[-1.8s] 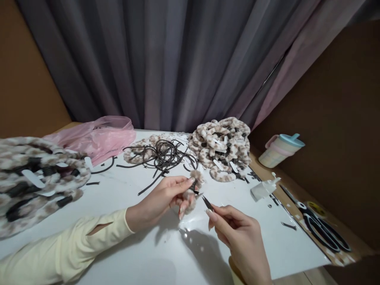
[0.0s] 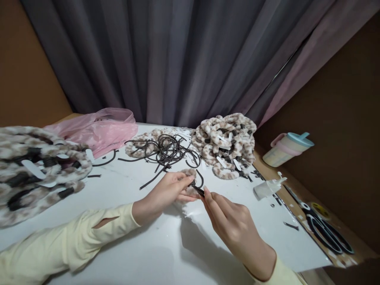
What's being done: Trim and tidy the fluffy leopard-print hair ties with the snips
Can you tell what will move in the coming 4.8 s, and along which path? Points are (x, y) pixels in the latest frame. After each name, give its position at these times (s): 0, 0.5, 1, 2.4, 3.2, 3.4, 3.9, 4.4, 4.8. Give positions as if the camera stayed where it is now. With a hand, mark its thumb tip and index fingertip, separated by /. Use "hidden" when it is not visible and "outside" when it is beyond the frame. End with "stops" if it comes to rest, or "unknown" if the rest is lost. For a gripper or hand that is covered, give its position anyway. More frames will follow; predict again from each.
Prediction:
fluffy leopard-print hair tie: (188, 184) (183, 173) (184, 172) (180, 170) (183, 168) stops
pink-handled thread snips: (205, 196) (203, 186) (200, 183) (197, 185) (203, 183) (203, 184) (199, 180) (202, 178) (203, 178)
left hand: (202, 175)/(198, 185) (195, 168)/(193, 172) (194, 165)/(195, 179) (192, 165)/(194, 177) (193, 162)/(193, 172) (193, 163)/(194, 173) (190, 164)/(193, 170) (186, 155)/(192, 161) (193, 161)/(193, 168)
right hand: (211, 202)/(201, 192) (197, 184)/(201, 194) (196, 183)/(199, 195) (195, 185)/(193, 194) (199, 182)/(201, 192) (199, 183)/(200, 193) (194, 180)/(198, 190) (196, 179)/(198, 186) (197, 178)/(200, 185)

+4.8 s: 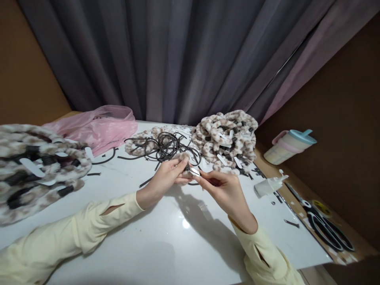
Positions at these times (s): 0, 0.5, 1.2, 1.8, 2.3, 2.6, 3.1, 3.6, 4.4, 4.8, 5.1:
fluffy leopard-print hair tie: (185, 166) (184, 170) (182, 167) (183, 168) (182, 166) (182, 165) (182, 167) (181, 168) (179, 164) (181, 165) (185, 177)
pink-handled thread snips: (202, 176) (203, 177) (193, 179) (199, 177) (199, 177) (200, 175) (200, 176) (199, 177) (197, 174) (206, 176) (234, 194)
left hand: (193, 159)/(193, 166) (193, 158)/(192, 170) (187, 159)/(190, 171) (188, 156)/(189, 168) (190, 157)/(190, 168) (189, 156)/(193, 168) (191, 157)/(191, 166) (189, 157)/(191, 165) (189, 158)/(190, 167) (189, 157)/(190, 164) (185, 156)/(195, 179)
right hand: (197, 176)/(199, 183) (197, 178)/(207, 189) (190, 178)/(194, 189) (193, 176)/(198, 184) (192, 175)/(197, 183) (193, 174)/(199, 184) (194, 176)/(198, 182) (192, 177)/(197, 184) (191, 173)/(197, 183) (199, 175)/(205, 184) (226, 192)/(230, 198)

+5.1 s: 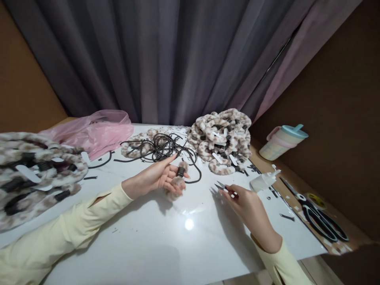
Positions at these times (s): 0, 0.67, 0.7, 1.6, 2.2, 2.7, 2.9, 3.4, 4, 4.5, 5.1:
fluffy leopard-print hair tie: (179, 176) (188, 189) (188, 188) (189, 189) (185, 186) (184, 190) (185, 192) (185, 193) (184, 197) (181, 207) (178, 211)
pink-handled thread snips: (228, 190) hidden hidden (231, 201) stops
left hand: (179, 156)/(189, 177) (180, 196)/(190, 182) (181, 196)/(189, 182) (177, 201)/(192, 190) (179, 196)/(186, 192) (181, 190)/(183, 197) (182, 192)/(185, 197) (183, 193)/(183, 202) (182, 195)/(184, 199) (185, 200)/(183, 210) (188, 198)/(184, 209)
right hand: (221, 189)/(226, 195) (195, 197)/(189, 186) (193, 196)/(188, 188) (193, 192)/(190, 194) (190, 191)/(184, 188) (188, 195)/(181, 190) (187, 197)/(183, 191) (189, 197)/(183, 192) (189, 198)/(186, 190) (197, 202)/(188, 206) (199, 203)/(186, 200)

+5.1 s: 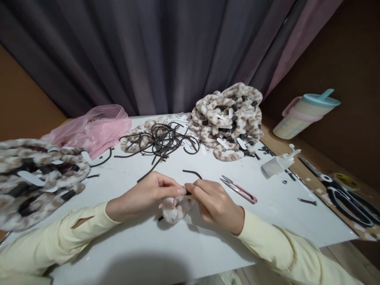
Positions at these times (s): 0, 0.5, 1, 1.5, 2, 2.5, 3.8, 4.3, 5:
fluffy leopard-print hair tie: (177, 205) (178, 203) (178, 197) (176, 196) (177, 193) (178, 192) (170, 184) (171, 185) (178, 180)
left hand: (186, 191)/(184, 203) (186, 197)/(185, 204) (183, 191)/(182, 199) (181, 187)/(180, 195) (172, 190)/(183, 189) (160, 195)/(172, 190) (174, 199)/(165, 208) (179, 202)/(155, 215) (186, 196)/(181, 194)
right hand: (200, 195)/(185, 193) (199, 194)/(187, 195) (198, 192)/(189, 181) (193, 192)/(186, 186) (190, 195)/(187, 189) (189, 193)/(186, 187) unknown

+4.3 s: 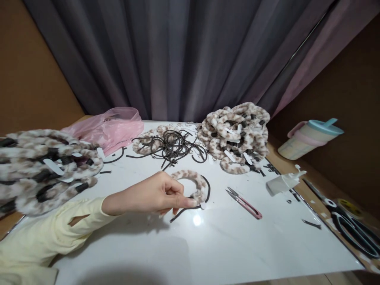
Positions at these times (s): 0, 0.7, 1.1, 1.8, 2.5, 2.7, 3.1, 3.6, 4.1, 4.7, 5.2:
fluffy leopard-print hair tie: (189, 188) (187, 186) (189, 186) (199, 196) (201, 190) (203, 191) (200, 193) (202, 196) (203, 197) (205, 198) (205, 195)
left hand: (197, 205)/(172, 215) (195, 203)/(189, 200) (200, 199)/(203, 197) (196, 200)/(205, 195) (201, 200)/(197, 201) (202, 205)/(195, 205) (201, 198)/(196, 201) (198, 205)/(198, 207) (197, 203)/(206, 191) (193, 203)/(207, 197) (195, 204)/(213, 204)
right hand: outside/(343, 214) (224, 194)/(219, 198) (201, 196)/(198, 199) (202, 196)/(203, 206) (210, 196)/(204, 200) (210, 204)/(202, 198) (206, 195)/(199, 192) (204, 200)/(205, 211) (205, 194)/(206, 207) (208, 195)/(204, 213) (210, 202)/(207, 207)

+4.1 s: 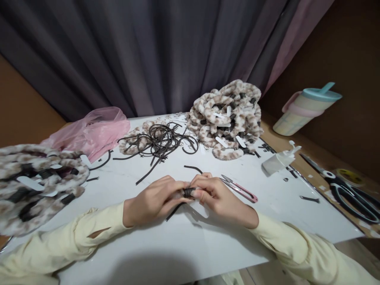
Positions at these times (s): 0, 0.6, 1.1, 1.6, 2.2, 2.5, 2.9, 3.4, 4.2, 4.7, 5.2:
fluffy leopard-print hair tie: (188, 192) (189, 193) (189, 190) (189, 187) (176, 186) (173, 184) (175, 179) (176, 181) (176, 178) (177, 176) (180, 176)
pink-handled thread snips: (239, 188) (239, 188) (239, 188) (239, 188) (236, 187) (236, 183) (215, 180) (202, 183) (201, 182) (206, 178) (204, 184)
left hand: (183, 198)/(190, 186) (179, 199)/(191, 192) (178, 201)/(194, 199) (189, 192)/(189, 191) (191, 175)/(190, 186) (188, 167)/(194, 177) (185, 164)/(195, 169) (184, 161)/(189, 168) (182, 158)/(187, 166) (184, 161)/(190, 168) (184, 164)/(189, 167)
right hand: (190, 188)/(193, 202) (189, 190)/(191, 208) (195, 197)/(194, 202) (195, 188)/(190, 190) (232, 186)/(233, 184) (240, 186)/(237, 187) (212, 182)/(205, 174) (199, 188)/(193, 174) (197, 184)/(191, 172) (199, 181)/(203, 180) (198, 186)/(210, 196)

